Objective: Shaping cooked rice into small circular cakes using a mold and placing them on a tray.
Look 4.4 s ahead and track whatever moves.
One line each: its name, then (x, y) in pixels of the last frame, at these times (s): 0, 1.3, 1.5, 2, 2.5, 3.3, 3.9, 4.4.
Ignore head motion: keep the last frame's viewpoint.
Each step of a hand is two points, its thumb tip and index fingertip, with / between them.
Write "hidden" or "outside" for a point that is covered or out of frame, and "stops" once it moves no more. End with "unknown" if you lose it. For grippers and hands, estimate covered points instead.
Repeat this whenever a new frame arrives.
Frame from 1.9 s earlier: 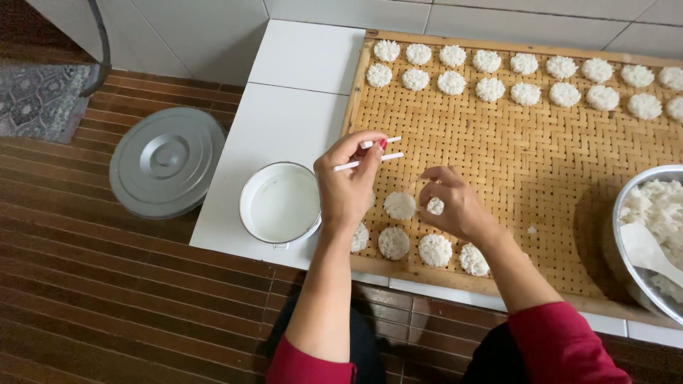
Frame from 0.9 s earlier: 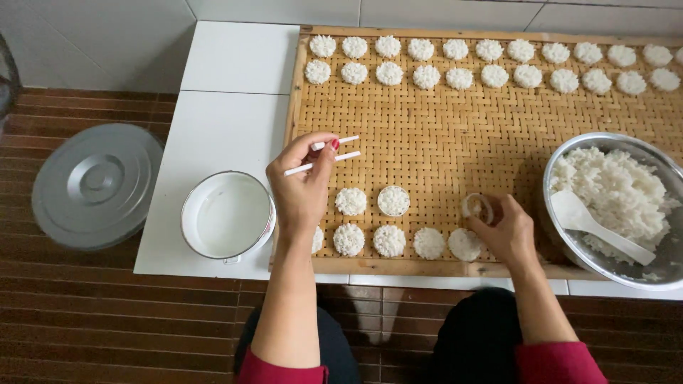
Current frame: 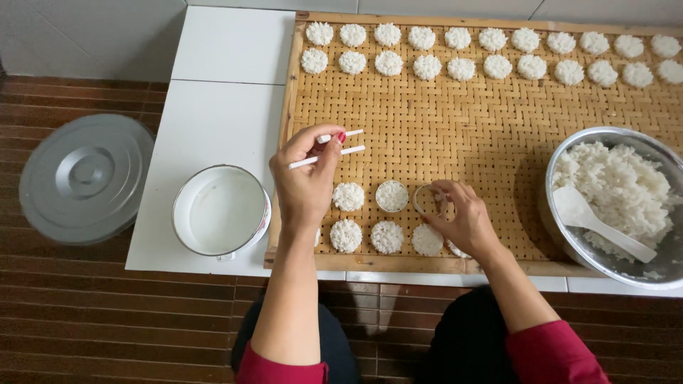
white chopstick: (340, 135) (355, 139) (359, 134) (412, 141) stops
white chopstick: (327, 157) (340, 159) (341, 155) (389, 156) stops
white plastic rice paddle: (592, 221) (592, 221) (589, 219) (568, 209) (590, 208) (615, 213) (613, 232) (573, 218)
left hand: (337, 139)/(344, 132) (350, 140)/(356, 135) (348, 134)/(351, 125) (383, 128)/(391, 133) (388, 125)/(395, 127) (391, 126)/(398, 127) (383, 126)/(390, 126) (384, 128)/(391, 127)
right hand: (426, 217)/(433, 184) (490, 201)/(502, 175) (586, 233)/(605, 217) (577, 226)/(587, 219) (607, 218)/(610, 221) (627, 230)/(626, 226) (622, 253)/(620, 248) (593, 234)/(579, 248)

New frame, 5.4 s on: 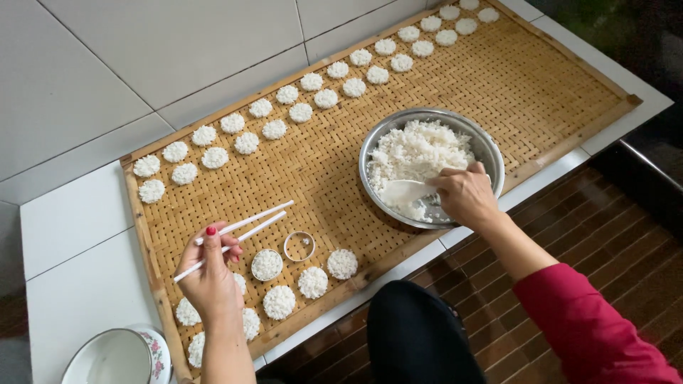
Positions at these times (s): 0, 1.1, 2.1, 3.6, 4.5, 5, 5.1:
white chopstick: (244, 222) (242, 223) (243, 224) (244, 223) (258, 230) (249, 243) (253, 242)
white chopstick: (231, 246) (229, 247) (229, 247) (230, 248) (244, 252) (240, 262) (243, 262)
white plastic rice paddle: (420, 190) (439, 190) (446, 200) (428, 193) (437, 182) (335, 219) (328, 221)
left hand: (211, 232)/(221, 226) (212, 232)/(221, 225) (213, 234)/(220, 226) (214, 231)/(222, 226) (239, 238)/(245, 229) (238, 243)/(248, 239) (243, 244)/(252, 238)
right hand: (441, 180)/(429, 184) (462, 186)/(457, 190) (462, 187)/(451, 192) (442, 195)/(434, 188) (459, 189)/(454, 178) (353, 219)/(351, 218) (345, 223)/(346, 220)

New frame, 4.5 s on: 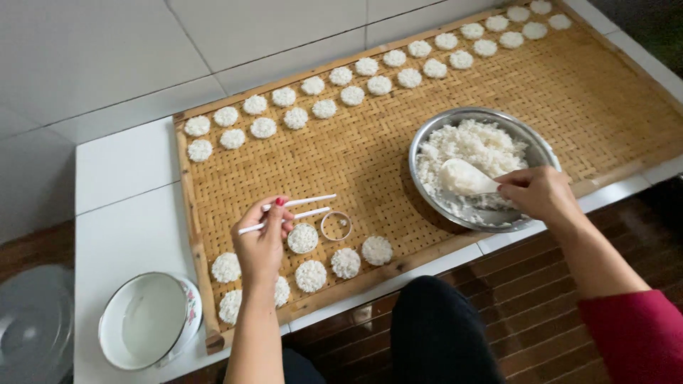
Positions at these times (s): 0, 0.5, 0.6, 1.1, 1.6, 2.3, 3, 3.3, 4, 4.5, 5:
white chopstick: (300, 202) (292, 212) (295, 211) (310, 214) (314, 216) (310, 219) (313, 220) (329, 219) (396, 201) stops
white chopstick: (284, 220) (280, 229) (283, 229) (298, 229) (302, 228) (295, 234) (297, 235) (312, 235) (343, 232) stops
white plastic rice paddle: (482, 183) (371, 204) (365, 205) (358, 209) (364, 205) (482, 187) (485, 195) stops
left hand: (281, 206)/(288, 198) (282, 210)/(291, 209) (286, 212)/(295, 208) (303, 213)/(312, 208) (308, 215)/(315, 210) (306, 219)/(310, 213) (308, 222)/(311, 212) (325, 217)/(331, 213) (352, 225)/(359, 221) (348, 219)/(354, 216) (349, 224)/(357, 225)
right hand: (506, 194)/(501, 182) (390, 207)/(388, 205) (381, 210)/(382, 206) (380, 216)/(371, 206) (383, 214)/(377, 206) (503, 196)/(500, 188) (471, 188)/(480, 153) (372, 216)/(349, 187) (418, 184)/(411, 190) stops

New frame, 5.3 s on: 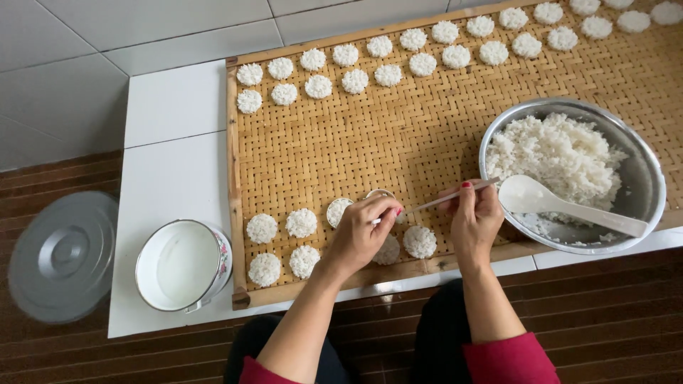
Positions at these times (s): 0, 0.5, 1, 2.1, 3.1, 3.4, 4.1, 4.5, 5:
white chopstick: (384, 218) (363, 210) (389, 220) (381, 217) (388, 220) (386, 217) (387, 218) (371, 213) (392, 225)
left hand: (395, 210)/(401, 214) (376, 199)/(385, 199) (399, 213)/(406, 214) (393, 209)/(398, 211) (400, 211)/(406, 213) (396, 210)/(402, 210) (396, 208)/(404, 213) (381, 201)/(389, 203) (402, 218)/(405, 221)

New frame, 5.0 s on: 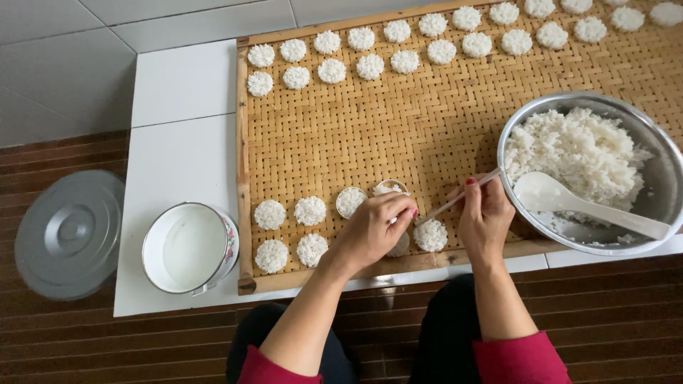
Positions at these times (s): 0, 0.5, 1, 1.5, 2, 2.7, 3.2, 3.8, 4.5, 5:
white chopstick: (457, 198) (459, 196) (457, 196) (441, 189) (434, 185) (442, 180) (435, 182) (441, 188) stops
white chopstick: (401, 217) (387, 207) (367, 199) (362, 194) (369, 195) stops
left hand: (412, 211)/(415, 214) (400, 200)/(405, 203) (378, 187)/(387, 187) (368, 183)/(375, 183) (377, 186)/(383, 186) (376, 184)/(382, 183) stops
right hand: (474, 176)/(464, 186) (471, 180)/(462, 190) (471, 177)/(460, 185) (456, 178)/(449, 182) (454, 174)/(447, 179) (470, 172)/(459, 175) (458, 172)/(450, 176) (466, 174)/(456, 179) stops

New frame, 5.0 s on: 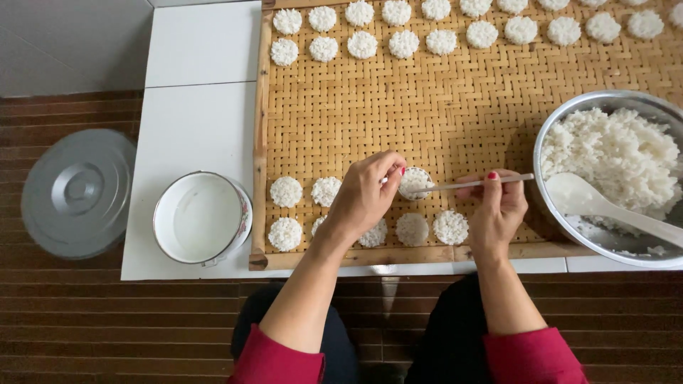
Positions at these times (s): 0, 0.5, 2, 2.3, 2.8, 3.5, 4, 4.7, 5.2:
white chopstick: (471, 185) (485, 181) (488, 177) (476, 173) (478, 172) (473, 170) (474, 170) (477, 175) (481, 179)
white chopstick: (393, 176) (395, 172) (392, 167) (391, 166) (391, 168) (387, 166) (379, 174) (293, 87) (296, 136)
left hand: (400, 168)/(406, 167) (399, 169)/(406, 160) (398, 162)/(406, 158) (397, 162)/(405, 156) (397, 162)/(404, 154) (388, 159)/(397, 152) (379, 148)/(329, 96) (337, 138)/(349, 118) (347, 130)/(363, 137)
right hand: (500, 172)/(488, 176) (522, 170)/(509, 174) (520, 168)/(510, 172) (505, 165)/(499, 168) (517, 163)/(507, 166) (503, 161)/(495, 162) (503, 162)/(497, 163) (510, 161)/(502, 164) (509, 168)/(503, 171)

